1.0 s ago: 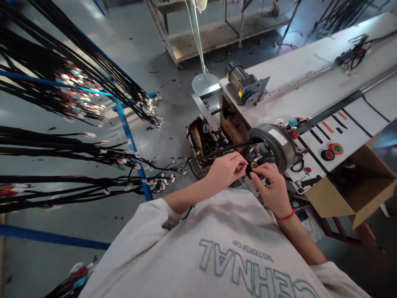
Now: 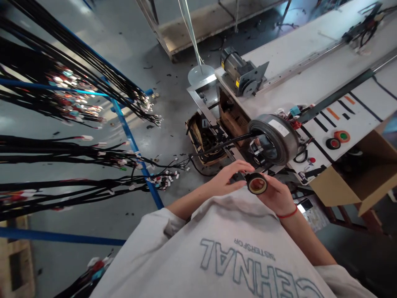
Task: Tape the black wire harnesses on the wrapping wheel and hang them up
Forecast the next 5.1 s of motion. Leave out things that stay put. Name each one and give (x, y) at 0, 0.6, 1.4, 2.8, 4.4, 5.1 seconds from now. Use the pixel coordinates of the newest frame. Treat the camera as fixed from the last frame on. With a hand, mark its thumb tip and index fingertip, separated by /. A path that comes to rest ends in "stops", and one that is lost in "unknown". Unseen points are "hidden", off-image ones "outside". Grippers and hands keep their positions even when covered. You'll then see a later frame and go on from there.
black tape roll: (257, 185) (253, 177) hidden hidden hidden hidden
black wire harness: (230, 142) (230, 142) (240, 163) stops
left hand: (246, 183)/(250, 174) (252, 175)/(248, 178) (242, 164)/(243, 168) (238, 171)/(240, 172) (241, 172)/(236, 170) (242, 170)/(237, 171)
right hand: (264, 176)/(257, 177) (251, 182)/(259, 158) (248, 161)/(248, 170) (234, 161)/(235, 154) (245, 172)/(243, 172) (246, 172)/(241, 170)

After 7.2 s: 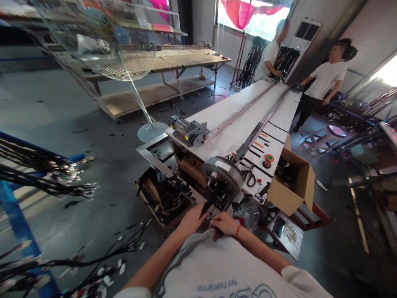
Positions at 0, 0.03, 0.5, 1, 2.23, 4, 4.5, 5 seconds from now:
right hand: (210, 226)/(209, 231) (211, 225)/(210, 231) (228, 230)/(218, 219) (257, 172)/(256, 168) unknown

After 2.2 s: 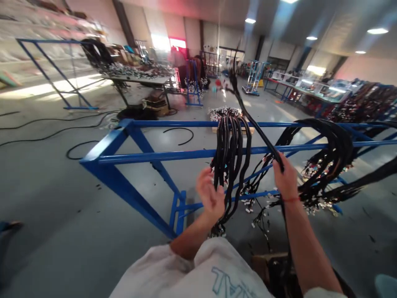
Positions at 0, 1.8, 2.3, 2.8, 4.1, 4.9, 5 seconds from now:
black wire harness: (273, 151) (272, 127) (272, 127) hidden hidden hidden hidden
black wire harness with red connector: hidden (275, 173) (339, 256) hidden hidden hidden hidden
left hand: (223, 192)/(217, 182) (264, 248)/(249, 242) (352, 262)/(335, 276) unknown
right hand: (270, 166)/(273, 154) (282, 159)/(273, 166) outside/(281, 267) unknown

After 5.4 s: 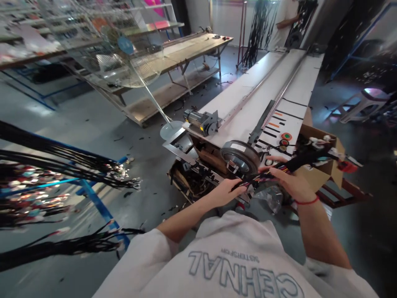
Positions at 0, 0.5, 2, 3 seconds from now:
black wire harness with red connector: (270, 173) (253, 189) (257, 177) (268, 180)
left hand: (247, 188)/(244, 192) (242, 198)/(242, 203) (254, 185)/(249, 195) (265, 202)/(255, 207)
right hand: (269, 172)/(267, 167) (267, 182)/(259, 188) (253, 199)/(253, 201) (277, 173)/(266, 177)

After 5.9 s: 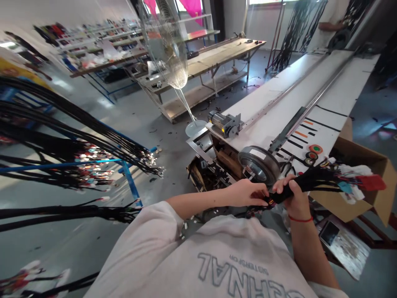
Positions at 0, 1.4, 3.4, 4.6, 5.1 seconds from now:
black wire harness with red connector: (287, 190) (295, 175) (283, 152) (260, 209) (240, 188)
left hand: (268, 210)/(268, 200) (268, 197)/(270, 191) (274, 173)/(272, 182) (254, 171)/(259, 177) (225, 206)/(227, 228)
right hand: (289, 182)/(285, 187) (305, 156)/(304, 162) (278, 142)/(283, 144) (255, 196)/(254, 209) (251, 161)/(249, 167)

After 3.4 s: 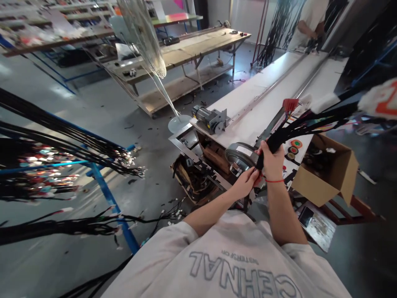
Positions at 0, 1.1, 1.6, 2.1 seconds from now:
black wire harness with red connector: (268, 149) (247, 204) (227, 185) (227, 173)
left hand: (260, 169)/(258, 178) (240, 167)/(245, 173) (212, 204)/(214, 225) (221, 176)/(225, 181)
right hand: (263, 139)/(268, 141) (241, 192)/(241, 204) (238, 158)/(236, 163) unknown

